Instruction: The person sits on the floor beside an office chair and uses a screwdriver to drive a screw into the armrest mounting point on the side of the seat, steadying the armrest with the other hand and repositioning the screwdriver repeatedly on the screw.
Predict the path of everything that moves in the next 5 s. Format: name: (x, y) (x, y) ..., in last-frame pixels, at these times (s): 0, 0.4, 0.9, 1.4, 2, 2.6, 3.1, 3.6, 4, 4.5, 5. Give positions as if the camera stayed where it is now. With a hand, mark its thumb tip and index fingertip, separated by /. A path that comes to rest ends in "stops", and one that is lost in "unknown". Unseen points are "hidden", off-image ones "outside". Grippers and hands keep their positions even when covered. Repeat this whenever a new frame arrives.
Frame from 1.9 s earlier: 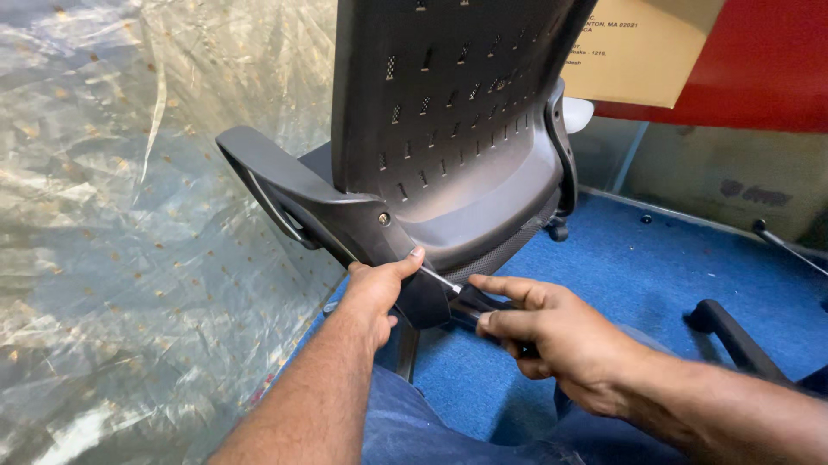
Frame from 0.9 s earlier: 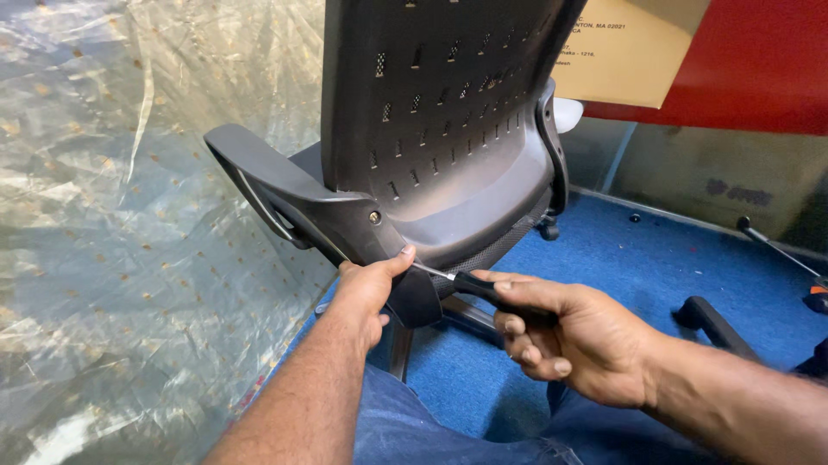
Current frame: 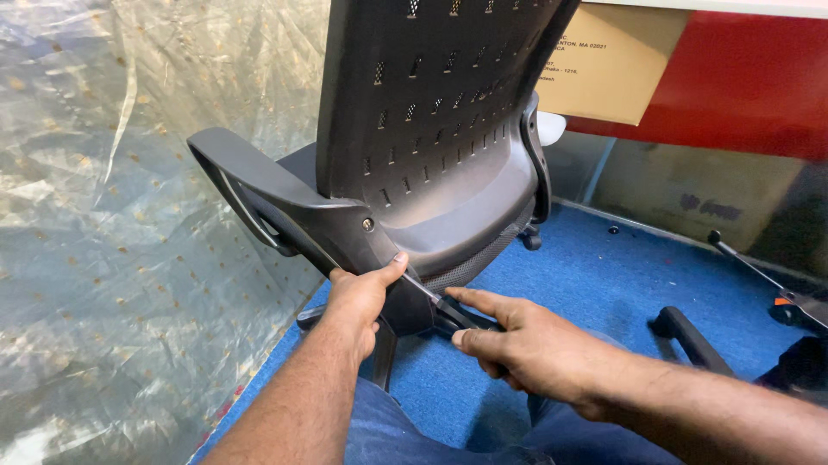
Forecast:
black-handled screwdriver: (453, 314) (481, 303) (468, 309) (481, 294) (470, 306) (456, 305) (474, 302) (481, 294) (467, 306) stops
left hand: (405, 257)/(353, 266) (406, 256)/(355, 265) (403, 258)/(357, 261) (403, 259)/(359, 265) (400, 256)/(353, 265) (387, 241)/(348, 265) (405, 254)/(358, 265) (402, 254)/(359, 265) (401, 254)/(357, 264) (407, 253)/(358, 266) (402, 247)/(359, 259)
right hand: (446, 341)/(446, 296) (486, 285)/(465, 295) (471, 291)/(457, 278) (500, 270)/(497, 309) (494, 270)/(481, 324) (456, 330)/(455, 300) (493, 279)/(494, 317) (535, 264)/(482, 300) (493, 299)/(503, 333) (479, 287)/(474, 323) (477, 284)/(457, 293)

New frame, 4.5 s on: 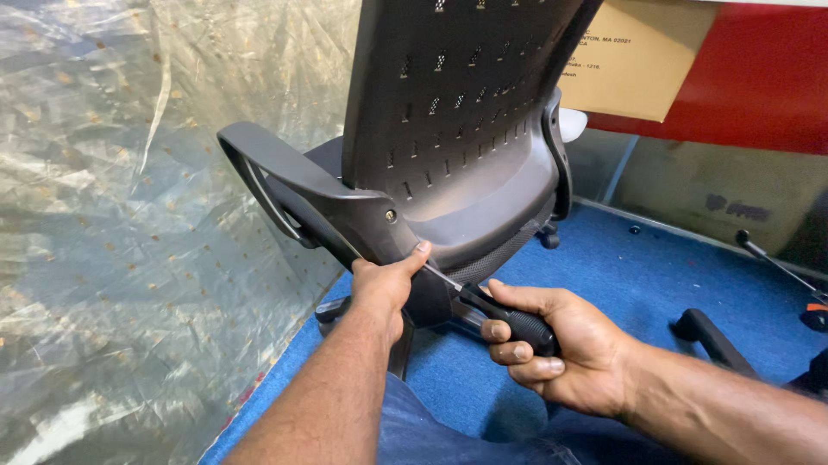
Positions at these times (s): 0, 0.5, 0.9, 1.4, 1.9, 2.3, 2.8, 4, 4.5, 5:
black-handled screwdriver: (489, 306) (490, 302) (503, 287) (498, 278) (484, 290) (495, 296) (476, 300) (502, 287) (479, 298) (494, 279)
right hand: (500, 280)/(494, 316) (498, 277)/(477, 286) (527, 254)/(505, 290) (555, 237)/(489, 267) (505, 306)/(485, 284) (517, 253)/(513, 314) (487, 314)/(481, 293) (572, 238)/(495, 279) (485, 318)/(475, 288) (522, 242)/(498, 313)

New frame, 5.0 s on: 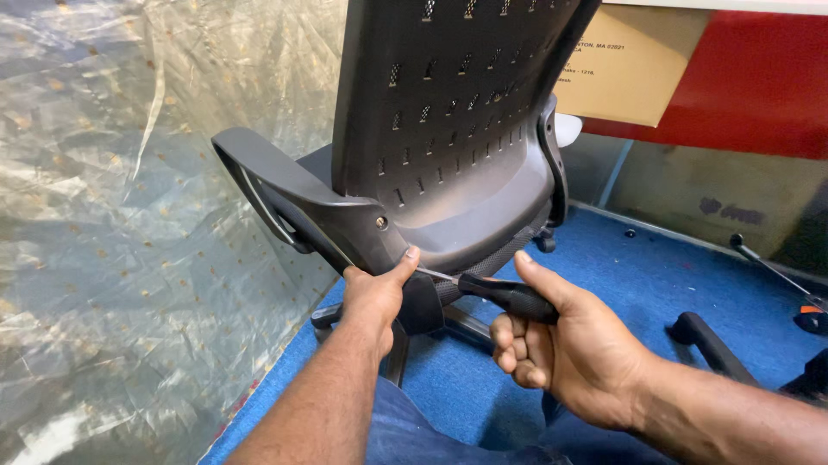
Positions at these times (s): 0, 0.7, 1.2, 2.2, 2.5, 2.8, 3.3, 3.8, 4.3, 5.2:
black-handled screwdriver: (489, 289) (486, 295) (482, 302) (479, 291) (480, 291) (481, 289) (505, 285) (531, 268) (479, 314) (485, 331)
black office chair: (433, 186) (432, 188) (433, 188) (431, 189) (430, 188) (428, 187) (442, 182) (423, 171) (417, 184) (410, 189)
left hand: (417, 253)/(371, 267) (415, 252)/(375, 264) (416, 256)/(370, 269) (412, 255)/(373, 265) (413, 256)/(369, 267) (412, 257)/(369, 267) (390, 250)/(371, 255) (353, 259)/(313, 258) (410, 275)/(360, 250) (414, 271)/(359, 256)
right hand: (517, 251)/(494, 323) (527, 243)/(479, 289) (501, 287)/(480, 302) (508, 287)/(490, 282) (512, 266)/(485, 287) (502, 281)/(483, 283) (522, 287)/(512, 284) (556, 270)/(537, 271) (504, 320)/(490, 310) (511, 321)/(505, 358)

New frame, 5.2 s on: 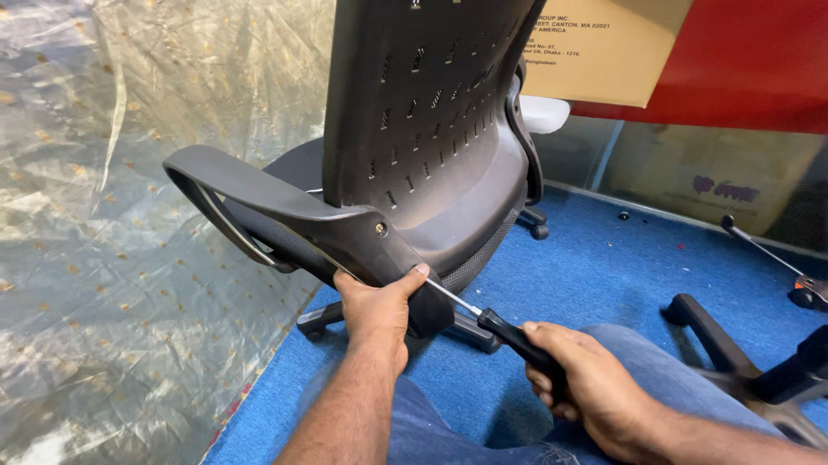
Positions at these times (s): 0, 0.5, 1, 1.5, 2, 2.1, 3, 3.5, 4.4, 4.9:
left hand: (424, 272)/(363, 259) (423, 276)/(385, 264) (423, 279)/(387, 276) (432, 274)/(408, 262) (434, 265)/(406, 250) (432, 271)/(406, 256) (430, 268)/(406, 260) (428, 270)/(411, 262) (428, 272)/(409, 263) (426, 274)/(394, 269)
right hand: (527, 319)/(522, 356) (532, 302)/(508, 360) (524, 311)/(493, 334) (515, 305)/(498, 327) (529, 295)/(500, 331) (505, 311)/(487, 351) (501, 309)/(508, 333) (499, 308)/(494, 343) (487, 305)/(489, 346) (496, 313)/(498, 351)

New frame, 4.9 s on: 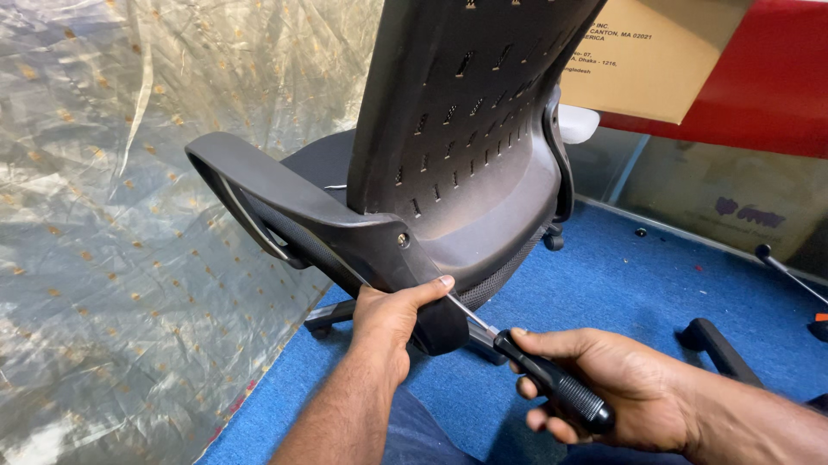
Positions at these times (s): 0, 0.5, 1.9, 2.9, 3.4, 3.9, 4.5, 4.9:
right hand: (521, 332)/(522, 373) (523, 329)/(509, 372) (530, 331)/(499, 373) (521, 335)/(504, 386) (517, 329)/(500, 369) stops

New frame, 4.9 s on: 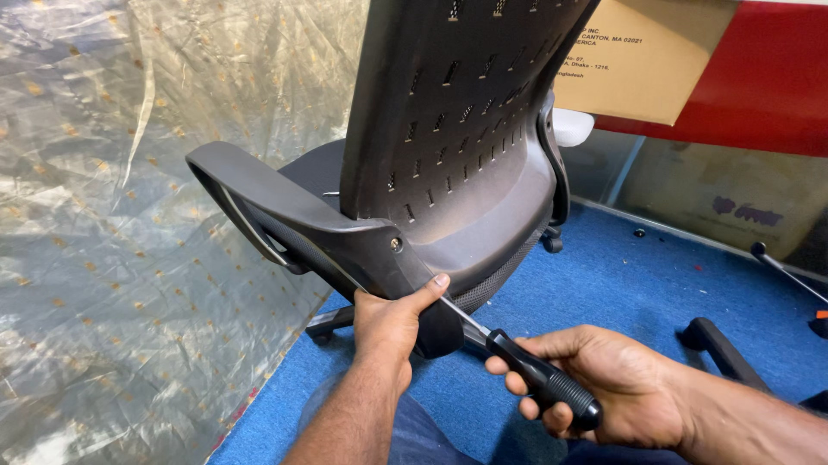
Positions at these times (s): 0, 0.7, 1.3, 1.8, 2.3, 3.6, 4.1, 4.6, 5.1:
black-handled screwdriver: (515, 357) (514, 356) (521, 342) (516, 352) (516, 355) (520, 333) (523, 340) (528, 316) (530, 311)
right hand: (516, 339)/(496, 369) (520, 320)/(503, 365) (552, 315)/(511, 327) (527, 325)/(500, 370) (519, 330)/(493, 372) (548, 334)/(519, 329) (542, 321)/(516, 338) (572, 279)/(535, 323) (599, 260)/(563, 323)

